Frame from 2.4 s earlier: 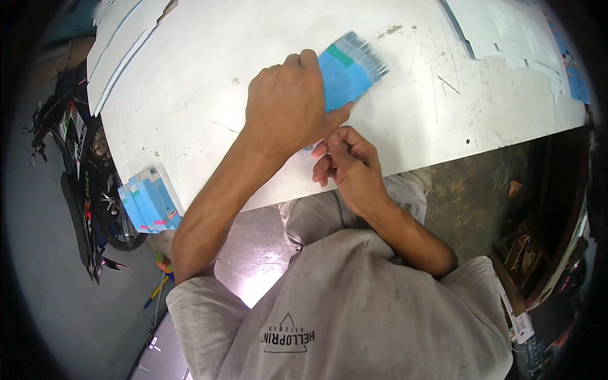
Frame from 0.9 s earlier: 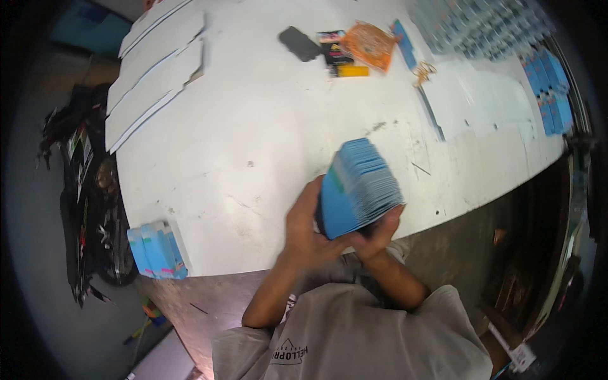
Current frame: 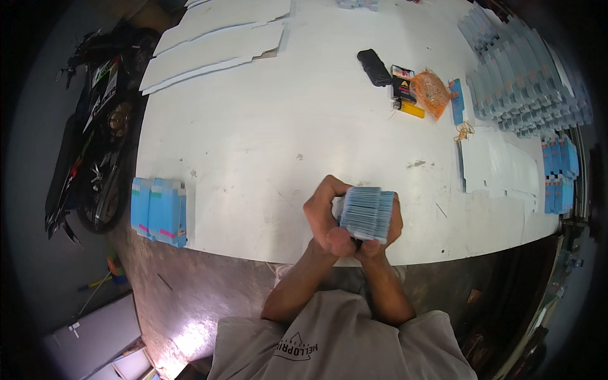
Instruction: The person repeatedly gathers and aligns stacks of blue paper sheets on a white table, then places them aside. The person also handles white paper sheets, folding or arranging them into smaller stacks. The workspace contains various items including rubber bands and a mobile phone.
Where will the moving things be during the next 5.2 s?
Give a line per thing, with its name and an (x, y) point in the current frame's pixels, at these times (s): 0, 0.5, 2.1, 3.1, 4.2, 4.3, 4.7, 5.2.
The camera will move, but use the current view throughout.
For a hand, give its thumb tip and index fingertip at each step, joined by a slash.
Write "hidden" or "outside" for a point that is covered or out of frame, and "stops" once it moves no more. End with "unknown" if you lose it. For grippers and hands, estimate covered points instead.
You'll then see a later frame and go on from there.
stack of folded blue cartons: (367, 215) (395, 222) (332, 201) (203, 214) (214, 218) stops
left hand: (341, 241)/(349, 193) (406, 259)/(369, 193) (291, 277)/(272, 186) (240, 214)/(195, 199) (365, 208)/(369, 160) (412, 228)/(441, 180) (482, 220)/(497, 202) (474, 228)/(495, 203)
right hand: (368, 243)/(371, 196) (437, 218)/(407, 204) (394, 215)/(369, 162) (401, 195)/(383, 168) (510, 217)/(516, 220) (513, 215)/(518, 220) (514, 213)/(515, 218) (528, 215)/(532, 222)

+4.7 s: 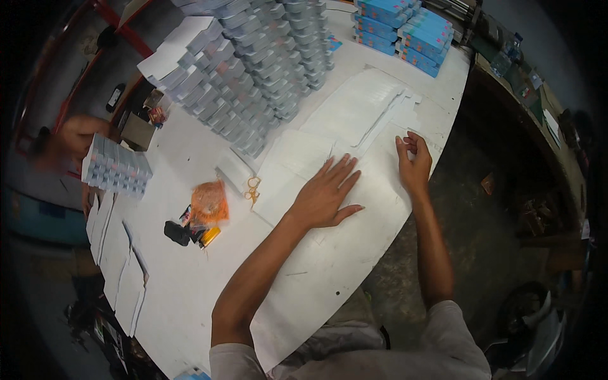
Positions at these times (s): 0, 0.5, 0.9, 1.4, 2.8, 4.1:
fanned pile of white carton blanks: (293, 180) (293, 180) (293, 180) (295, 178) (331, 234) (323, 251)
fanned pile of white carton blanks: (358, 112) (358, 112) (359, 108) (358, 109) (391, 160) (388, 167)
left hand: (360, 208)/(358, 172) (366, 218)/(362, 169) (364, 217)/(360, 168) (367, 220)/(361, 167) (402, 272)/(406, 238) (331, 306)/(324, 279)
right hand: (397, 139)/(408, 134) (416, 111)/(428, 106) (348, 101)/(388, 96) (348, 107)/(386, 102) (410, 148)/(429, 137) (353, 264)/(356, 247)

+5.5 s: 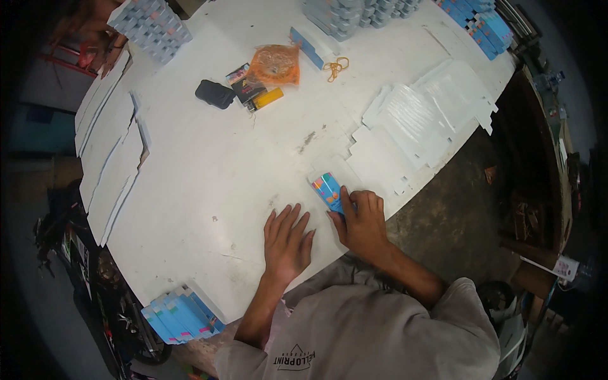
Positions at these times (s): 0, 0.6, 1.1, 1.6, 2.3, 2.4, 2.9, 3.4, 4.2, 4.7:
blue and white carton blank: (332, 195) (307, 222) (306, 225) (299, 229) stops
blue and white carton blank: hidden hidden hidden (318, 207) (320, 219) (326, 220) (323, 224) (319, 223) (322, 224) hidden
blue and white carton blank: hidden hidden hidden hidden hidden hidden (342, 194) (339, 189) (377, 172) (320, 215)
left hand: (310, 234)/(308, 213) (314, 244)/(318, 206) (325, 241)/(318, 210) (321, 238)/(325, 210) (326, 231)/(331, 202) (334, 235)/(338, 201) (333, 224)/(332, 198) (331, 223)/(330, 190) (334, 222)/(334, 192) (327, 228)/(333, 198)
right hand: (335, 214)/(343, 186) (371, 230)/(384, 198) (347, 266)/(340, 238) (331, 222)/(332, 197) (341, 222)/(339, 208) (364, 201)/(361, 186) (357, 207)/(355, 180) (344, 211)/(344, 185) (397, 184)/(393, 167) (345, 227)/(341, 209)

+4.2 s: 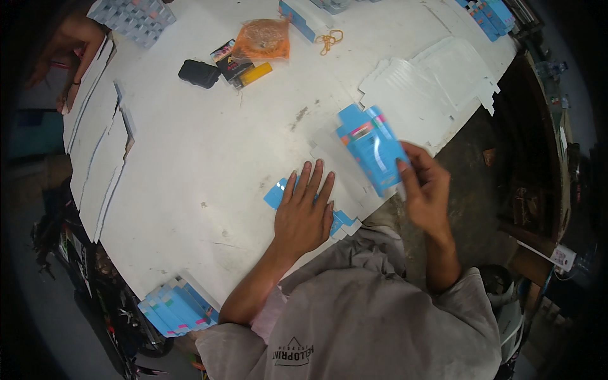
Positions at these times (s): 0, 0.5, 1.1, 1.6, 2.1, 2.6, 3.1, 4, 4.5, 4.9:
blue and white carton blank: (374, 150) (314, 197) (325, 198) (315, 205) (314, 201) hidden hidden hidden hidden hidden
blue and white carton blank: hidden hidden (371, 134) (331, 177) (339, 164) (327, 199) hidden hidden hidden hidden
blue and white carton blank: hidden hidden hidden hidden hidden hidden hidden (369, 164) (357, 164) (336, 196)
left hand: (329, 204)/(329, 172) (322, 211)/(328, 179) (334, 214)/(334, 181) (332, 207)/(322, 173) (332, 206)/(326, 172) (338, 213)/(339, 176) (334, 211)/(338, 178) (336, 205)/(340, 178) (335, 204)/(340, 174) (340, 212)/(347, 180)
right hand: (397, 163)/(392, 144) (341, 210)/(336, 190) (398, 143)/(404, 120) (344, 186)/(347, 163) (343, 182)/(350, 153) (381, 152)/(381, 131) (351, 195)/(346, 182) (363, 175)/(365, 155) (366, 177)/(367, 154) (390, 139)/(396, 116)

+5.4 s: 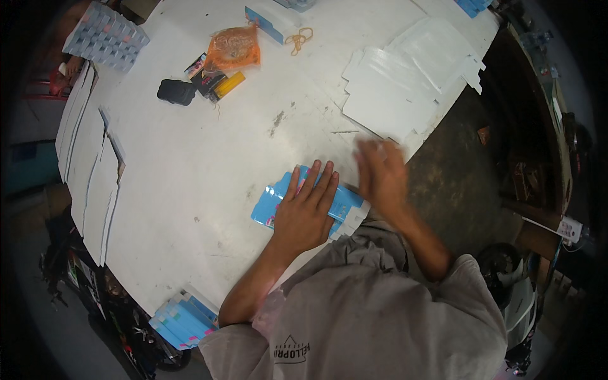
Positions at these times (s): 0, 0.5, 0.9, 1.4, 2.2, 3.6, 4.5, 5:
blue and white carton blank: hidden hidden hidden hidden hidden (373, 121) (328, 187) (333, 186)
left hand: (335, 211)/(334, 174) (334, 210)/(334, 175) (338, 208)/(337, 173) (341, 208)/(341, 177) (339, 203)/(342, 181) (359, 225)/(341, 171) (337, 204)/(334, 166) (346, 203)/(340, 171)
right hand: (364, 157)/(363, 135) (348, 193)/(342, 175) (359, 159)/(352, 134) (366, 148)/(367, 123) (358, 160)/(355, 136) (370, 132)/(369, 119) (345, 191)/(340, 170) (360, 146)/(355, 129)

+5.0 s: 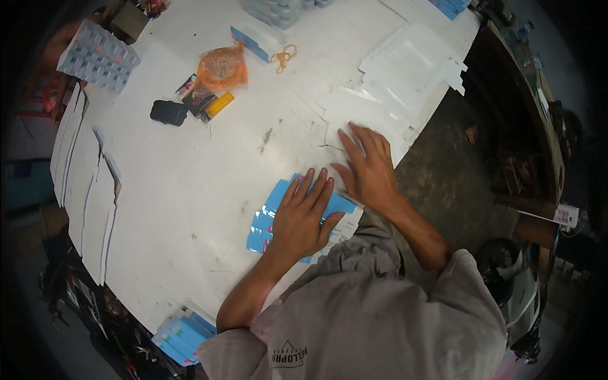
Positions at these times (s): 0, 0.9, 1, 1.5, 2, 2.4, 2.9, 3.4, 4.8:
blue and white carton blank: (353, 144) (334, 160) (334, 161) (330, 160) (319, 191) (309, 201) hidden hidden hidden
blue and white carton blank: hidden hidden hidden hidden (347, 149) (334, 173) (322, 202) hidden hidden
left hand: (338, 212)/(329, 181) (337, 208)/(333, 182) (337, 207)/(333, 182) (335, 204)/(325, 172) (333, 211)/(324, 174) (325, 210)/(315, 180) (332, 215)/(324, 177) (329, 209)/(324, 171) (335, 193)/(335, 158)
right hand: (347, 156)/(341, 139) (341, 170)/(335, 159) (340, 171)/(334, 161) (337, 173)/(338, 149) (340, 191)/(334, 173) (342, 183)/(341, 158) (369, 161)/(367, 141) (338, 185)/(330, 168) (351, 162)/(345, 150)

